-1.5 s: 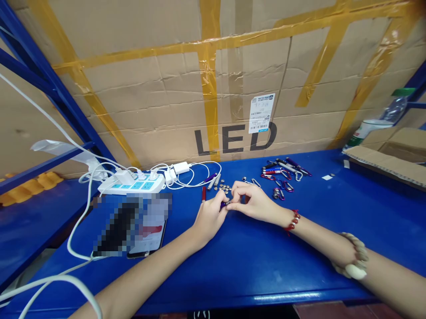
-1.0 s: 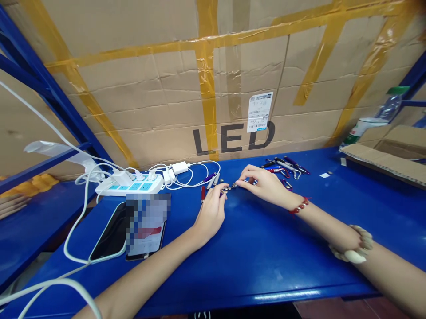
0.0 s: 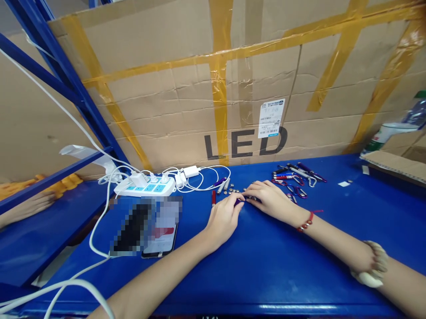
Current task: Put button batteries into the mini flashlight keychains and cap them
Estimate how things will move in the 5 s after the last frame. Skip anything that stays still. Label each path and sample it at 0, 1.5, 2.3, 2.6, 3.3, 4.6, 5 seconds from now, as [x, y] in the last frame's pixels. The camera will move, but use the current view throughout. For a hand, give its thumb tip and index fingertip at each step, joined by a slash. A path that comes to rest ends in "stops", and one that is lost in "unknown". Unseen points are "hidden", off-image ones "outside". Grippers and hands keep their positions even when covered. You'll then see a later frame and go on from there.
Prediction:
right hand: [248, 198]/[243, 197] [248, 191]/[247, 190] [246, 198]/[244, 196] [247, 202]/[247, 197] [249, 200]/[245, 198] [247, 209]/[253, 210] [244, 201]/[252, 206]

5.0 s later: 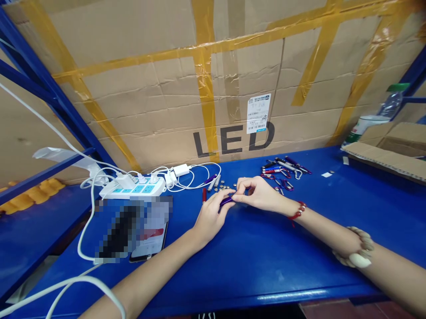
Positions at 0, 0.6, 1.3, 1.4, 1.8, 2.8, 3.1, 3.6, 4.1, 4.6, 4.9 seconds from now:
left hand: [232, 203]/[234, 193] [229, 200]/[235, 194] [228, 197]/[233, 194] [229, 197]/[234, 196] [230, 198]/[235, 194] [229, 202]/[235, 199] [228, 200]/[233, 194] [229, 198]/[234, 192] [228, 195]/[232, 195] [225, 193]/[226, 190] [230, 196]/[229, 193]
right hand: [232, 197]/[240, 201] [231, 197]/[241, 198] [235, 196]/[232, 196] [235, 195]/[234, 196] [237, 194]/[235, 193] [233, 202]/[241, 203] [232, 200]/[241, 202] [232, 196]/[238, 197] [235, 187]/[231, 188] [259, 173]/[252, 172] [278, 172]/[272, 172]

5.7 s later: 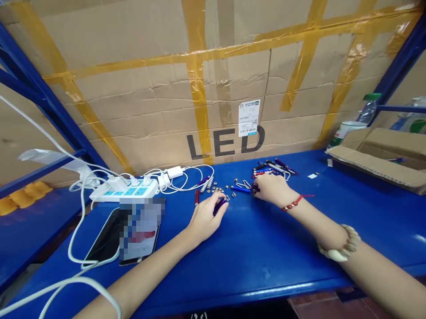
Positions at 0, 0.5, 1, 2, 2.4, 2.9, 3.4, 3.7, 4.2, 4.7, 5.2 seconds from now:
purple mini flashlight body: [218, 206] [218, 206] [217, 205] [208, 198] [212, 200] [214, 200] [216, 197] [217, 197] [216, 196] [218, 197] hidden
flashlight cap with purple carabiner: [256, 189] [250, 187] [248, 183] [222, 202] [225, 206] [228, 203] [224, 188] [221, 188] [218, 192] [228, 194] hidden
left hand: [227, 204]/[225, 200] [226, 203]/[225, 198] [225, 201]/[225, 198] [215, 195]/[213, 195] [219, 198]/[217, 197] [222, 200]/[218, 200] [220, 197]/[221, 199] [222, 199]/[224, 203] [219, 198]/[221, 203] [220, 198]/[224, 198] [218, 200]/[216, 187]
right hand: [259, 192]/[259, 189] [255, 187]/[253, 186] [252, 180]/[253, 183] [220, 205]/[215, 198] [222, 208]/[223, 206] [223, 204]/[227, 206] [227, 192]/[223, 189] [225, 193]/[220, 188] [223, 194]/[217, 192] [219, 199]/[211, 185] [266, 156]/[263, 153]

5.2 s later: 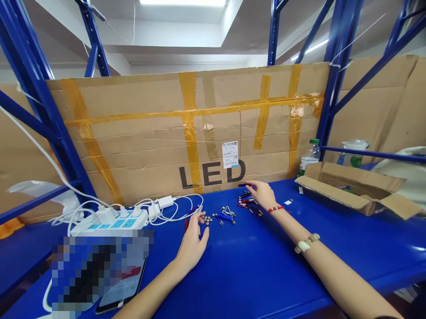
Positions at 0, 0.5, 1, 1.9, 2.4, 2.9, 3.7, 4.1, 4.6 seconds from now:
red mini flashlight body: [186, 225] [186, 225] [188, 223] [191, 219] [193, 215] [189, 219] [196, 223] [199, 223] [199, 225]
silver button battery: hidden hidden hidden [193, 244] hidden hidden hidden [205, 218] hidden
left hand: [206, 227]/[205, 215] [206, 228]/[208, 220] [200, 226]/[205, 220] [186, 226]/[190, 217] [193, 216]/[195, 211] [194, 214]/[195, 214] [201, 220]/[201, 218] [203, 223]/[205, 218] [205, 224]/[206, 221]
right hand: [247, 186]/[245, 183] [271, 193]/[268, 188] [269, 192]/[265, 189] [217, 218]/[212, 219] [198, 252]/[196, 252] [202, 244]/[193, 235] [203, 238]/[201, 239] [208, 216]/[205, 216] [206, 223]/[207, 224]

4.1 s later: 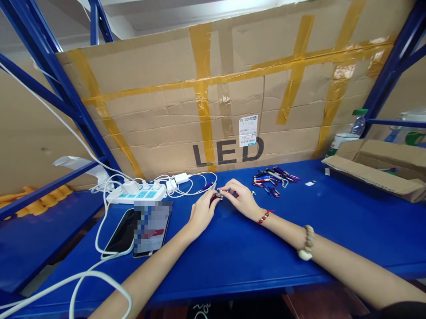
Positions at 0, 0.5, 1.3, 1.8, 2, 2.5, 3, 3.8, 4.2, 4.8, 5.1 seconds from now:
right hand: [222, 193]/[219, 192] [220, 199]/[220, 199] [221, 201]/[218, 196] [223, 201]/[221, 200] [223, 201]/[220, 202] [223, 200]/[222, 200] [222, 194]/[220, 193] [223, 192]/[220, 195] [223, 201]/[218, 197] [221, 206]/[217, 205] [220, 207]/[218, 207]

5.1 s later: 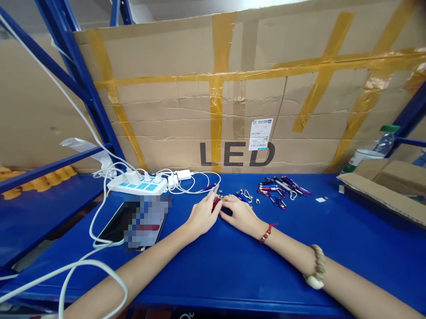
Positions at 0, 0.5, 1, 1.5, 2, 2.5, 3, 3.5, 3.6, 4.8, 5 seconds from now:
right hand: [220, 210]/[218, 209] [219, 211]/[220, 212] [220, 200]/[219, 200] [222, 199]/[219, 199] [225, 198]/[222, 198] [225, 197]/[222, 198] [244, 188]/[242, 188] [248, 191]/[247, 187] [247, 190]/[245, 186] [241, 194]/[237, 192] [242, 191]/[236, 188]

